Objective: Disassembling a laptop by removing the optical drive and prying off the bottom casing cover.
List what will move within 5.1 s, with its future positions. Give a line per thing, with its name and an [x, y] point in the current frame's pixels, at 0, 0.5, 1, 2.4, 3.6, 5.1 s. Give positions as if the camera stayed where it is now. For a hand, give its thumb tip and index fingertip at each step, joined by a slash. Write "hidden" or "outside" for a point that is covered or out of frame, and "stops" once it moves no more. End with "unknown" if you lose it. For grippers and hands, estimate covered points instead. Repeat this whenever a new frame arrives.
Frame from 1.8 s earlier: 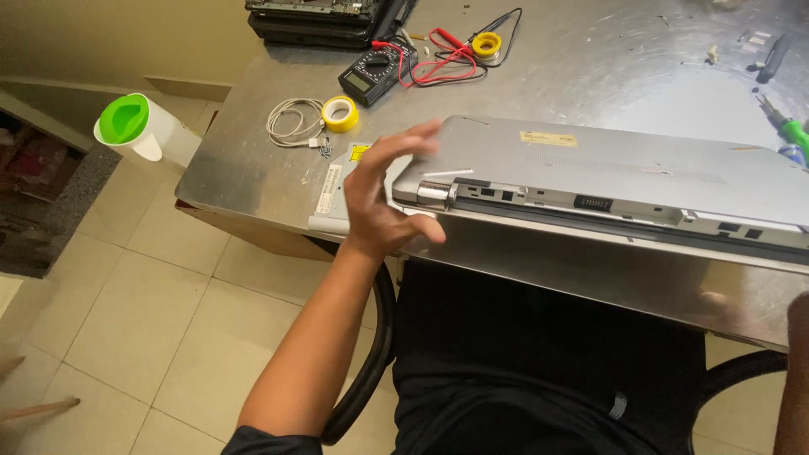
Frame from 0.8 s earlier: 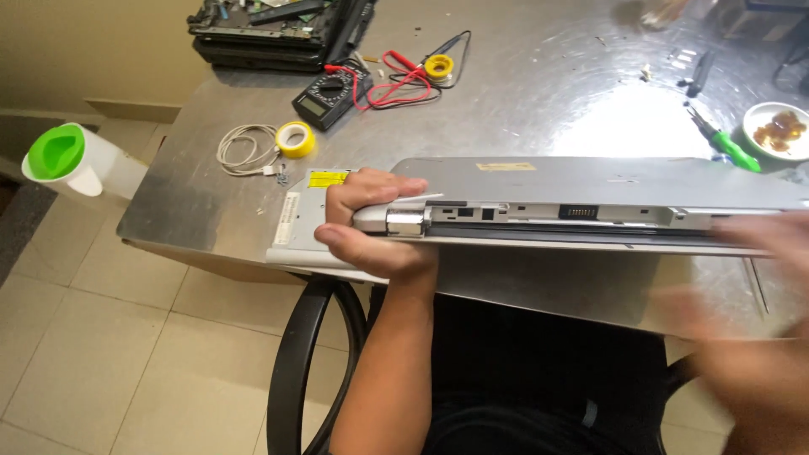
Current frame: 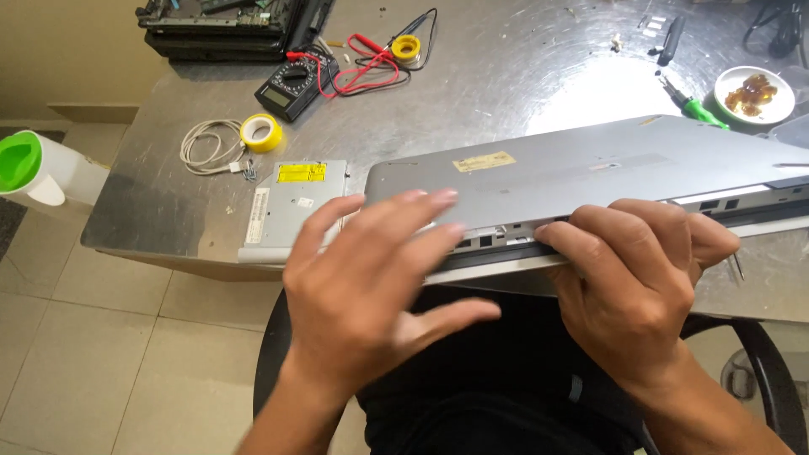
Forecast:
silver laptop: [588, 187] [586, 188] [614, 194] [568, 204] [550, 216] [545, 213]
left hand: [506, 305]/[457, 228] [461, 226]/[467, 230] [455, 233]/[472, 229] [485, 275]/[527, 275] [497, 300]/[505, 290] [413, 289]/[409, 273]
right hand: [560, 218]/[546, 234] [515, 238]/[518, 238] [596, 232]/[619, 224] [627, 272]/[625, 277] [557, 293]/[546, 283] [668, 275]/[677, 270]

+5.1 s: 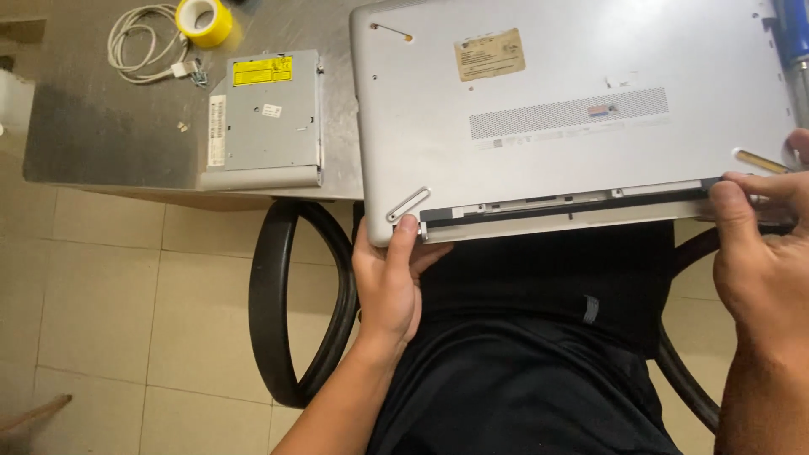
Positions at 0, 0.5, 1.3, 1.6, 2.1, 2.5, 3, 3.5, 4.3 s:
silver laptop: [575, 111] [554, 109] [571, 111] [573, 109] [574, 115] [573, 112] [570, 108] stops
left hand: [408, 219]/[404, 198] [406, 213]/[422, 201] [470, 300]/[435, 288] [546, 295]/[531, 235] [545, 289]/[522, 227] [521, 297]/[514, 246] [478, 213]/[488, 201] [477, 194]/[449, 175] [495, 208]/[469, 187]
right hand: [725, 185]/[738, 177] [433, 223]/[428, 218] [546, 259]/[561, 222] [534, 254]/[552, 209] [534, 247]/[543, 211] [529, 246]/[544, 212] [504, 241]/[505, 210] [520, 222]/[501, 207] [517, 229]/[511, 207]

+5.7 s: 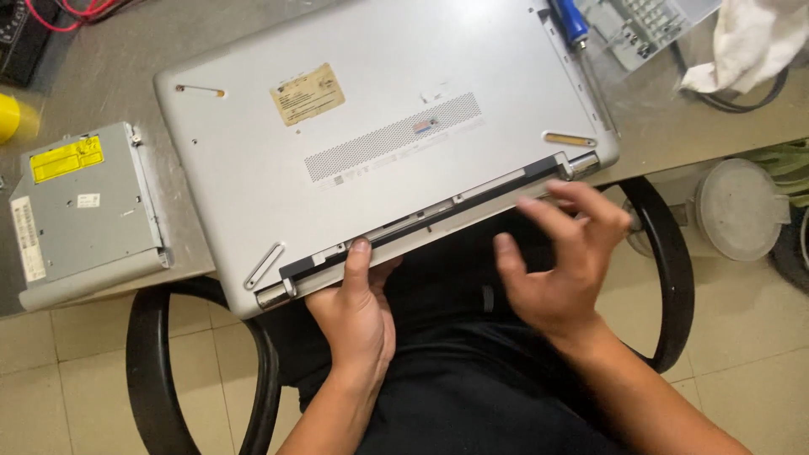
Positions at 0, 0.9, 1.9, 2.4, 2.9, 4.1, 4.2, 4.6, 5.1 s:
silver laptop: [386, 136] [383, 137] [412, 124] [422, 105] [429, 94] [408, 65] [407, 51] outside [443, 83]
left hand: [364, 244]/[352, 299] [368, 238]/[374, 241] [376, 237]/[369, 215] [290, 295]/[246, 267] [140, 304]/[175, 262] [190, 302]/[73, 176] [193, 269]/[24, 136] [195, 186]/[151, 157] outside
right hand: [504, 231]/[526, 202] [568, 172]/[593, 145] [413, 230]/[424, 226] [353, 258]/[355, 242] [297, 253]/[277, 195] [145, 272]/[197, 148] [103, 231]/[170, 105] [53, 180]/[102, 42] [184, 337]/[175, 196]

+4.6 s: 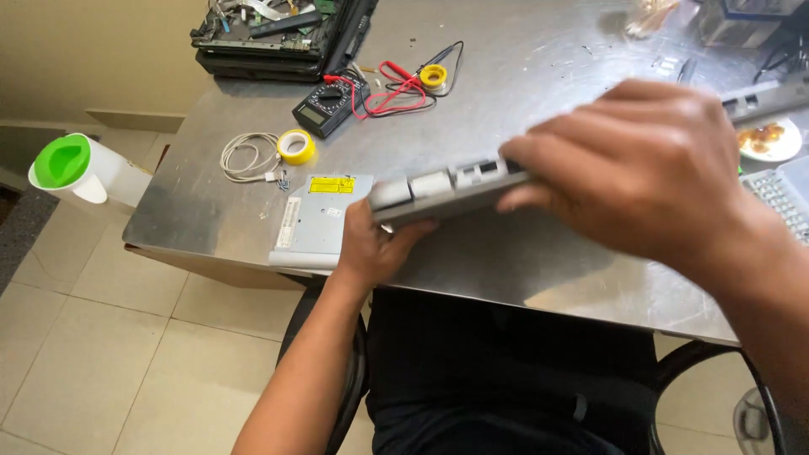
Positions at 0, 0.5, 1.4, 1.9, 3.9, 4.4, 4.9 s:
silver laptop: [594, 149] [606, 215] [590, 245] [569, 226] [551, 236] stops
optical drive with yellow label: [319, 222] [319, 222] [319, 222] [319, 222] [344, 210] [348, 218] [348, 218]
blue-handled screwdriver: [723, 211] [723, 211] [723, 211] [723, 211] hidden [386, 108] [330, 131]
left hand: [432, 223]/[416, 199] [430, 322]/[422, 259] [451, 365]/[451, 327] [432, 327]/[423, 316] [370, 234]/[324, 193] [267, 192]/[263, 176] [262, 193]/[261, 182]
right hand: [489, 199]/[517, 155] [511, 282]/[523, 221] [463, 362]/[461, 331] [461, 326]/[468, 317] unknown

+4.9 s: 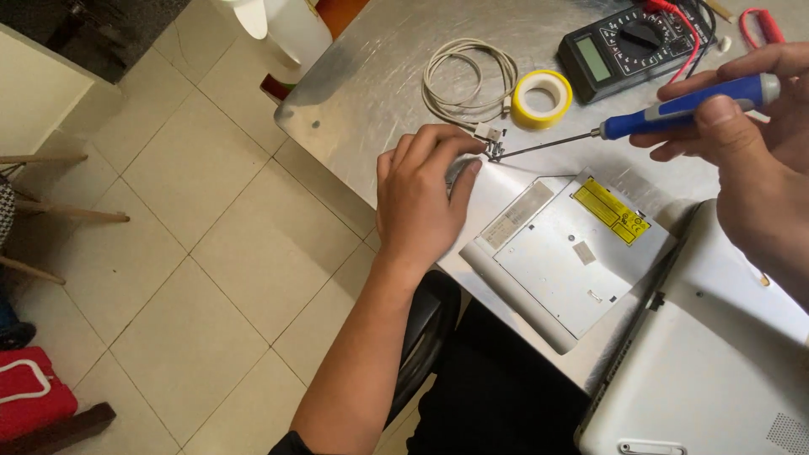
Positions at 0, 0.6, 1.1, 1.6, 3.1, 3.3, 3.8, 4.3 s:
blue-handled screwdriver: [638, 123] [694, 136] outside hidden hidden hidden outside outside
left hand: [476, 164]/[483, 149] [498, 177]/[499, 171] [687, 277]/[675, 249] outside/[726, 429] outside outside outside outside
right hand: [712, 93]/[730, 75] outside outside unknown

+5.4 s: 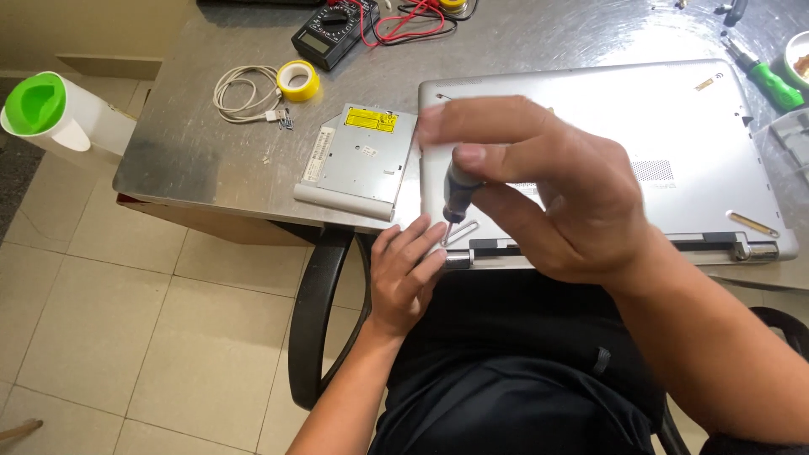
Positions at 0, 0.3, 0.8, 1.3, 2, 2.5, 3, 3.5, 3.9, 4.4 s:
silver laptop: [597, 162] [597, 162] [597, 162] [597, 162] [597, 162] [592, 172] [590, 171] [591, 169] [583, 173] [576, 175]
blue-handled screwdriver: [459, 192] [449, 199] [436, 205] [447, 194] [447, 204] [447, 206] [439, 207] [435, 197] [428, 204] [462, 201]
left hand: [443, 262]/[445, 255] [433, 257]/[446, 256] [438, 254]/[443, 252] [437, 257]/[444, 251] [449, 291]/[405, 258] [440, 243]/[460, 245] [439, 241]/[459, 243] [442, 245]/[463, 238] [437, 239]/[467, 254] [432, 246]/[438, 253]
right hand: [475, 184]/[470, 164] [466, 186]/[464, 172] [453, 188]/[457, 180] [464, 204]/[479, 160] [468, 181]/[471, 166] [445, 214]/[472, 169] [414, 201]/[481, 187] [439, 183]/[446, 164] [433, 192]/[451, 179] [471, 196]/[481, 150]

